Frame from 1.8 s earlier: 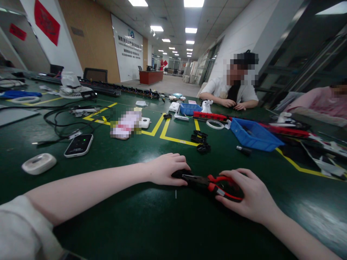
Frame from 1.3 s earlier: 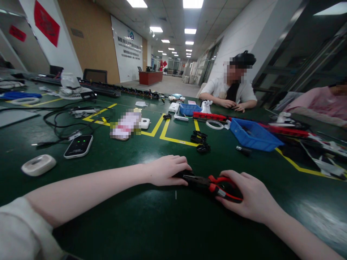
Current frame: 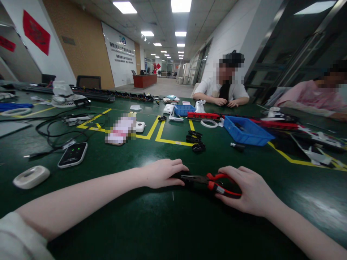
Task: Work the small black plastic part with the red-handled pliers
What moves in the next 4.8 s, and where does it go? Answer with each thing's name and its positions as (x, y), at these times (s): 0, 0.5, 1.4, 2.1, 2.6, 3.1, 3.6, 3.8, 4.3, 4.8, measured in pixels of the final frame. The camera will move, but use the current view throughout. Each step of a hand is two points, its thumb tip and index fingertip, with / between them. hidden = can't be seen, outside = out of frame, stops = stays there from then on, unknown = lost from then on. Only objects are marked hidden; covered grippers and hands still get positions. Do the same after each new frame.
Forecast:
left hand: (183, 184)/(188, 172) (184, 184)/(187, 171) (183, 185)/(190, 169) (185, 187)/(190, 174) (184, 186)/(190, 170) (185, 185)/(186, 164) (184, 186)/(186, 162) (184, 192)/(191, 162) (183, 194)/(190, 166) (184, 193)/(189, 166)
right hand: (217, 191)/(217, 174) (218, 192)/(217, 175) (217, 193)/(216, 177) (218, 194)/(216, 178) (216, 192)/(216, 175) (218, 182)/(220, 166) (217, 182)/(220, 165) (217, 181)/(220, 166) (215, 187)/(216, 169) (213, 189)/(214, 171)

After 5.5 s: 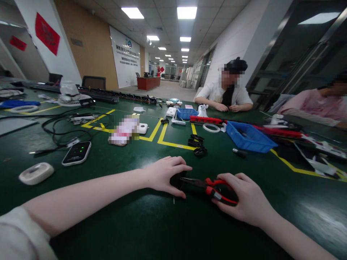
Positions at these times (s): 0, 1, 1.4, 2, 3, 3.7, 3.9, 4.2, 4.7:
left hand: (185, 200)/(193, 169) (185, 199)/(193, 174) (182, 196)/(194, 178) (179, 193)/(196, 179) (184, 194)/(191, 178) (184, 189)/(194, 175) (183, 187)/(194, 177) (181, 185)/(187, 181) (182, 185)/(183, 181)

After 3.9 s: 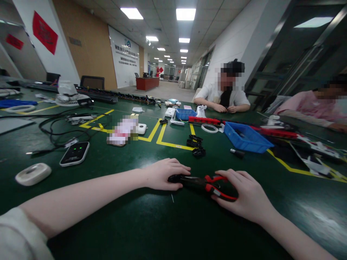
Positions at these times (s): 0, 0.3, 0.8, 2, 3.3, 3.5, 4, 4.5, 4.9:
left hand: (181, 187)/(192, 177) (180, 185)/(185, 181) stops

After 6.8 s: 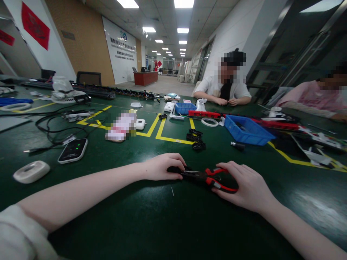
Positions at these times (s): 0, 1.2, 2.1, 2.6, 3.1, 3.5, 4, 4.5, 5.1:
left hand: (181, 178)/(184, 175) (181, 179)/(184, 175) (182, 181)/(182, 173) (183, 183)/(190, 163) (183, 184)/(191, 163) (183, 182)/(190, 163) (183, 183)/(191, 163) (183, 183)/(191, 164) (181, 180)/(191, 167)
right hand: (215, 186)/(216, 167) (215, 188)/(215, 171) (216, 186)/(218, 169) (215, 186)/(217, 168) (214, 185)/(216, 168) (215, 185)/(218, 168) (214, 187)/(216, 171) (213, 187)/(215, 175) (213, 188)/(216, 169)

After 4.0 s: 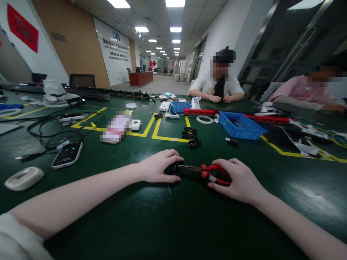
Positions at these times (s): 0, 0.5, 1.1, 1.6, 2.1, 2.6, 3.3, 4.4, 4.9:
red-handled pliers: (204, 172) (204, 172) (203, 172) (206, 171) (209, 171) (212, 169) (207, 172) stops
left hand: (179, 180)/(186, 160) (179, 181)/(186, 161) (177, 177)/(186, 164) (177, 175)/(188, 166) (177, 175)/(182, 170) (176, 173)/(181, 171) (178, 173)/(181, 172) (178, 175)/(183, 172) (177, 174)/(185, 172)
right hand: (209, 182)/(211, 166) (209, 182)/(210, 170) (208, 183)/(210, 165) (212, 181)/(212, 163) (217, 181)/(211, 162) (216, 177)/(216, 159) (210, 181)/(210, 165) (212, 177)/(211, 165) (214, 177)/(212, 165)

